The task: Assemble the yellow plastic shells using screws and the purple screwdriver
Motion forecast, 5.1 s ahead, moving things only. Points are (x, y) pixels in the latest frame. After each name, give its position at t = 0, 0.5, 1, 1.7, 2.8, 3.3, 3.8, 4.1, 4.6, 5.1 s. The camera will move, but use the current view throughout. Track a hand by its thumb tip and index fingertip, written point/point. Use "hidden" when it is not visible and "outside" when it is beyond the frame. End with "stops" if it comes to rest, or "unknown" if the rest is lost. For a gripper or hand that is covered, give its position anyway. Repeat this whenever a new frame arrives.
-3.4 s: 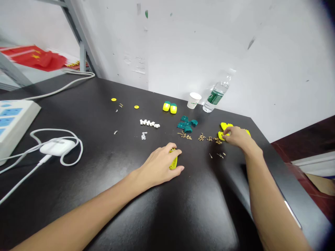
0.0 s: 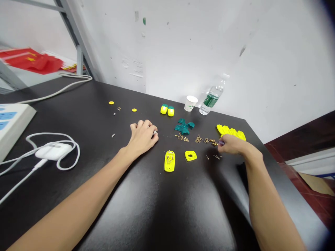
purple screwdriver: (221, 143) (207, 136) (196, 139) (196, 140) (192, 143) (192, 144) (194, 141) (197, 140) (195, 140) (192, 142)
small white plastic piece: (155, 132) (161, 131) (176, 140) (175, 139) (177, 142) (177, 142) (177, 140) (178, 141) (178, 142) hidden
left hand: (155, 133)/(156, 133) (162, 133)/(163, 132) (179, 144)/(180, 136) (181, 145)/(179, 136) (182, 148)/(182, 141) (182, 146)/(185, 141) (181, 142)/(182, 136) (183, 144)/(185, 138) stops
right hand: (222, 150)/(224, 149) (200, 141)/(199, 142) (184, 142)/(180, 143) (185, 142)/(186, 143) (185, 145)/(185, 149) (181, 146)/(182, 148) (182, 143)/(180, 148) (182, 144)/(180, 147) (182, 144)/(181, 148) (180, 146)/(182, 149)

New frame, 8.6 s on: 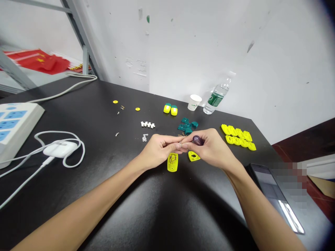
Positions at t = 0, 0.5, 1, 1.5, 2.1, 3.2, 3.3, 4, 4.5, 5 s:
small white plastic piece: hidden hidden hidden hidden hidden (181, 145) (182, 145) (178, 139) (178, 142) (177, 142)
left hand: (184, 146)/(189, 138) (185, 146)/(190, 140) (187, 149)/(191, 142) (187, 149)/(190, 143) (186, 151)/(188, 146) (187, 148)/(187, 144) (186, 148)/(187, 143) (183, 146)/(184, 137) (181, 147)/(184, 139) (178, 146)/(184, 141)
right hand: (181, 144)/(181, 148) (183, 146)/(186, 149) (182, 147)/(191, 148) (181, 147)/(190, 148) (182, 148)/(190, 149) (180, 150)/(189, 148) (182, 150)/(189, 148) (184, 144)/(182, 149) (183, 144)/(185, 150) (183, 145)/(185, 152)

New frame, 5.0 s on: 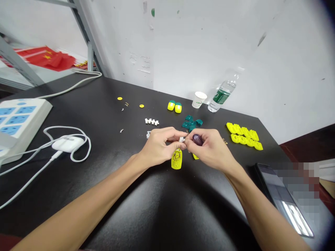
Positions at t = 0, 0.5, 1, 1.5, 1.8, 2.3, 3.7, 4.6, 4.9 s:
purple screwdriver: (198, 139) (195, 140) (196, 140) (197, 141) (199, 141) (196, 141) (207, 134) (202, 134) (211, 135)
small white plastic piece: (182, 139) (182, 140) (182, 140) (182, 140) (181, 138) (180, 140) (180, 138) (190, 137) (194, 137)
left hand: (183, 144)/(189, 138) (183, 142)/(189, 138) (183, 142)/(188, 138) (182, 142)/(189, 139) (184, 143)/(188, 139) (181, 143)/(184, 141) (183, 142)/(187, 135) (184, 150)/(189, 132) (173, 153)/(185, 145)
right hand: (189, 143)/(190, 149) (187, 143)/(190, 149) (187, 143)/(189, 149) (188, 144)/(191, 150) (188, 143)/(187, 148) (189, 143)/(187, 148) (191, 131)/(197, 143) (190, 139)/(187, 140) (193, 141)/(188, 135)

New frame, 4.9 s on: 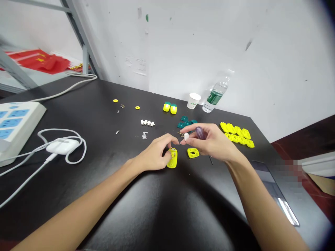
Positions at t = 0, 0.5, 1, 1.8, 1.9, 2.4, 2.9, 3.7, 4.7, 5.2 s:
yellow cover with hole: (193, 153) (193, 153) (193, 153) (172, 137) (172, 137) (172, 139) (176, 138) (176, 141) (182, 136) (186, 137)
purple screwdriver: (201, 134) (199, 133) (203, 131) (189, 143) (188, 144) (193, 139) (192, 136) (192, 139) (192, 140) (196, 139)
small white plastic piece: (186, 136) (188, 134) (191, 131) (177, 140) (176, 140) hidden hidden hidden (183, 137) (188, 136)
left hand: (167, 153)/(178, 145) (178, 162)/(178, 153) (191, 162)/(189, 147) (172, 129)/(178, 139) (172, 129)/(175, 140) (178, 136)/(177, 148) (179, 141)/(180, 148) (178, 146)/(181, 148) (170, 133)/(176, 142) (175, 160)/(181, 153)
right hand: (184, 140)/(180, 134) (185, 137)/(183, 135) (189, 134)/(190, 136) (181, 145)/(175, 141) (182, 145)/(173, 141) (177, 145)/(177, 144) (176, 145)/(179, 137) (178, 144)/(172, 139) (185, 142)/(180, 134) (188, 141)/(180, 135)

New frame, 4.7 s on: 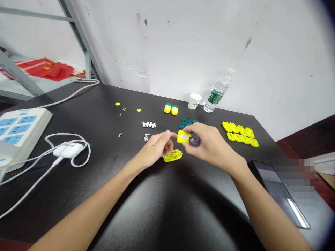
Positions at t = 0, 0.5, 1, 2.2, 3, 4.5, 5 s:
yellow cover with hole: (184, 137) (188, 137) (185, 147) (179, 151) stops
purple screwdriver: (194, 141) (198, 140) (194, 146) (188, 146) (186, 148) (188, 147) (185, 147)
small white plastic piece: (185, 137) (190, 137) (187, 145) (181, 150) (181, 152) (181, 149) (182, 152)
left hand: (172, 134)/(178, 142) (178, 161)/(184, 154) (171, 169)/(184, 151) (174, 157)/(177, 152) (172, 158)/(176, 151) (174, 156)/(178, 149) (172, 157)/(176, 149)
right hand: (188, 143)/(182, 135) (190, 142)/(183, 136) (190, 151)/(182, 145) (183, 153)/(178, 152) (184, 156)/(177, 153) (183, 153)/(178, 152) (182, 158)/(181, 154)

